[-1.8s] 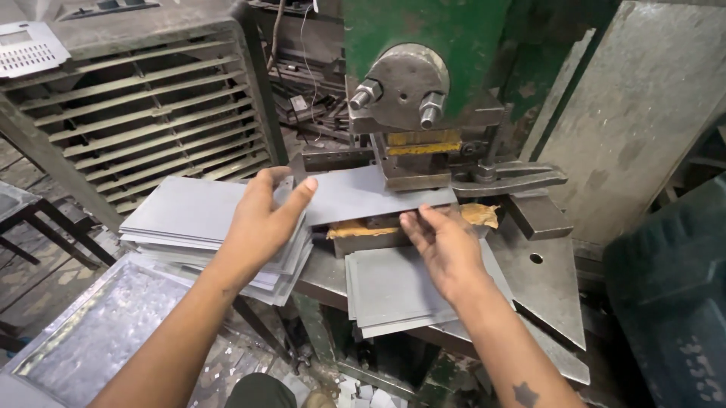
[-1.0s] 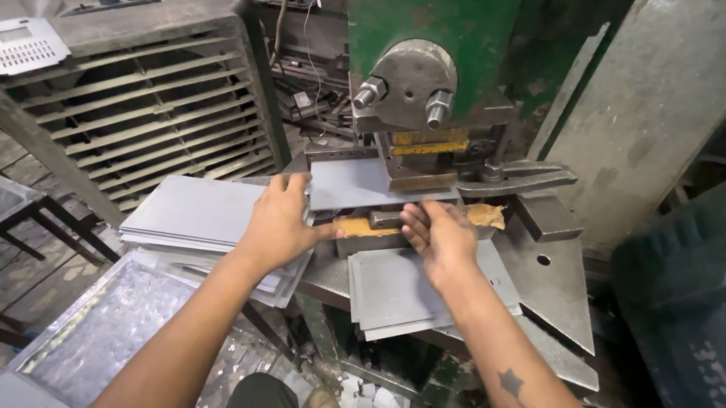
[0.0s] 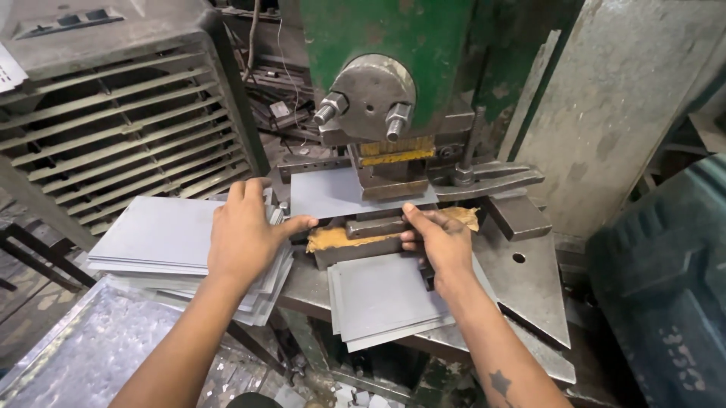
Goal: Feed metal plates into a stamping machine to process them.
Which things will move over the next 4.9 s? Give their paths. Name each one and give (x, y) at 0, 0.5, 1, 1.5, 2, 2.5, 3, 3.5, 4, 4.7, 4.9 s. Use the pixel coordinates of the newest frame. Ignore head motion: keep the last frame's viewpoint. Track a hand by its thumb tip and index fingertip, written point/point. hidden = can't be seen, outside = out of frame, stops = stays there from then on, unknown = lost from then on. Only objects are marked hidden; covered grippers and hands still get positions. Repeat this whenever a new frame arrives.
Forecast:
grey metal plate: (362, 192) (361, 191) (361, 192) (362, 193) (363, 194) (401, 268) (411, 289) (404, 288) stops
grey metal plate: (178, 232) (178, 232) (178, 232) (178, 232) (178, 232) (178, 232) (185, 233) (280, 241) (359, 207) (352, 190) (353, 189)
left hand: (315, 221)/(265, 182) (313, 222)/(264, 183) (313, 221)/(261, 183) (315, 226)/(272, 200) (311, 223)/(278, 209) (293, 195)/(272, 198) (191, 161)/(187, 162) (310, 190)/(287, 181) (295, 211)/(252, 185) (302, 225)/(251, 179) (303, 225)/(251, 176)
right hand: (409, 208)/(408, 224) (408, 208)/(407, 223) (408, 208)/(409, 224) (409, 209)/(409, 219) (408, 212)/(403, 223) (462, 289)/(452, 294) (452, 302)/(444, 323) (349, 278)/(346, 276) (429, 215)/(421, 216) (410, 203)/(408, 217) (411, 204)/(410, 217)

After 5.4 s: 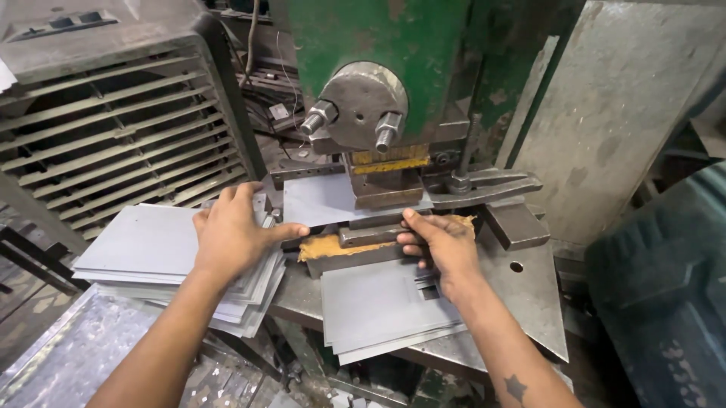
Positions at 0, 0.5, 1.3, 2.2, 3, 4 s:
grey metal plate: (356, 198) (356, 200) (355, 199) (356, 200) (357, 203) (405, 295)
left hand: (306, 234)/(256, 186) (308, 234)/(255, 188) (307, 233)/(251, 185) (305, 232)/(249, 183) (306, 229)/(276, 213) (254, 182)/(252, 190)
right hand: (409, 213)/(407, 227) (433, 208)/(425, 231) (433, 209)/(427, 231) (428, 209)/(421, 232) (436, 211)/(425, 236) (432, 307)/(430, 333)

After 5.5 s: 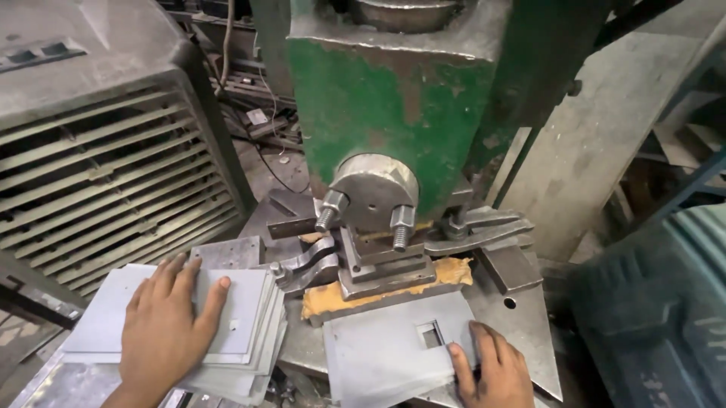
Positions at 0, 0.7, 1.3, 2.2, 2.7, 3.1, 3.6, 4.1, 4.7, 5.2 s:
grey metal plate: (168, 312) (168, 312) (193, 306) (373, 262) (363, 254) (365, 252) stops
left hand: (222, 284)/(192, 256) (230, 284)/(200, 263) (197, 255)/(149, 238) (324, 298)/(272, 251) (322, 290)/(271, 244) (326, 286)/(271, 239) (329, 284)/(269, 244) (327, 283)/(267, 243) (329, 283)/(264, 243) (320, 276)/(291, 254)
right hand: (455, 350)/(474, 324) (459, 347)/(480, 322) (400, 376)/(392, 362) (416, 272)/(412, 277) (411, 264)/(407, 275) (413, 261)/(415, 273) (420, 259)/(412, 271) (421, 260)/(412, 272) (422, 262)/(414, 272) (408, 259)/(398, 271)

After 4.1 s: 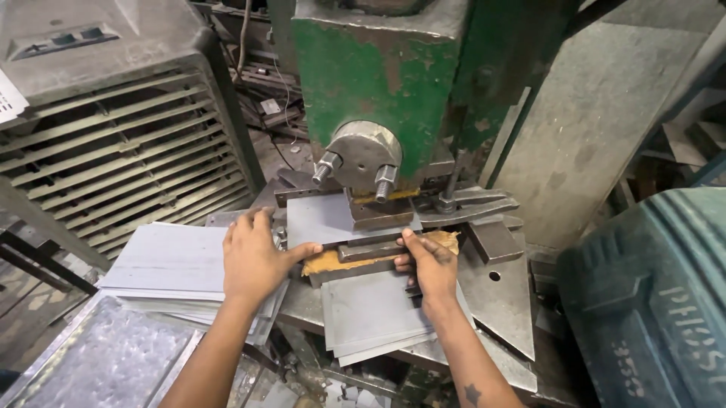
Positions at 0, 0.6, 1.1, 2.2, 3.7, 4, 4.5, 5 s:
grey metal plate: (353, 219) (354, 220) (354, 217) (395, 315) stops
grey metal plate: (183, 260) (183, 260) (183, 260) (219, 263) (357, 218) stops
left hand: (319, 248)/(267, 210) (321, 248)/(264, 210) (312, 240)/(288, 221) (259, 238)/(219, 213) (319, 249)/(272, 215) (319, 252)/(274, 216) (323, 247)/(273, 217) (325, 246)/(274, 219)
right hand: (407, 233)/(399, 244) (409, 235)/(401, 244) (394, 230)/(386, 242) (374, 335)/(370, 352) (388, 236)/(388, 248) (409, 237)/(406, 247) (418, 232)/(416, 243) (419, 231)/(416, 243)

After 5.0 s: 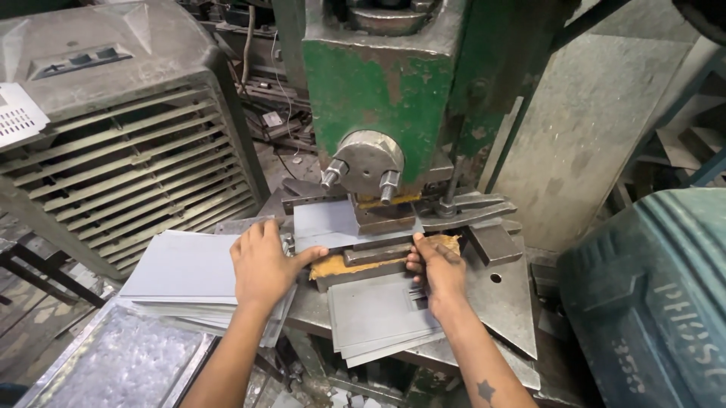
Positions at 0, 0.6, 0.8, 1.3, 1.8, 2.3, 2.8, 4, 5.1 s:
grey metal plate: (358, 223) (358, 223) (358, 223) (388, 284) (396, 302) stops
grey metal plate: (201, 266) (201, 266) (201, 266) (201, 266) (205, 264) (333, 278) (353, 225) stops
left hand: (327, 251)/(277, 227) (326, 249)/(280, 223) (323, 246)/(294, 235) (287, 217)/(283, 229) (174, 197)/(171, 204) (337, 244)/(300, 231) (308, 252)/(273, 230) (319, 252)/(268, 226) (320, 258)/(266, 222)
right hand: (417, 236)/(415, 247) (418, 241)/(415, 251) (404, 245)/(398, 253) (408, 307)/(406, 305) (410, 319)/(405, 338) (365, 301)/(358, 304) (393, 242)/(392, 244) (393, 240)/(394, 250) (395, 240)/(396, 251)

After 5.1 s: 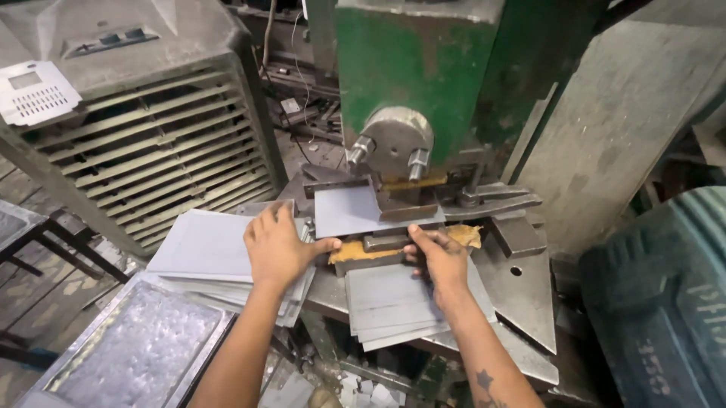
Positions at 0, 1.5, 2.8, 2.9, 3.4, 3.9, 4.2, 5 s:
grey metal plate: (378, 210) (416, 294) stops
grey metal plate: (225, 246) (231, 246) (379, 208) stops
left hand: (339, 244)/(286, 206) (267, 229)/(231, 205) (289, 238)/(235, 206) (313, 240)/(258, 200) (339, 238)/(284, 198) stops
right hand: (415, 229)/(415, 240) (399, 329)/(396, 348) (409, 229)/(408, 235) (408, 228)/(409, 236) (408, 229)/(409, 235) (422, 228)/(422, 236) stops

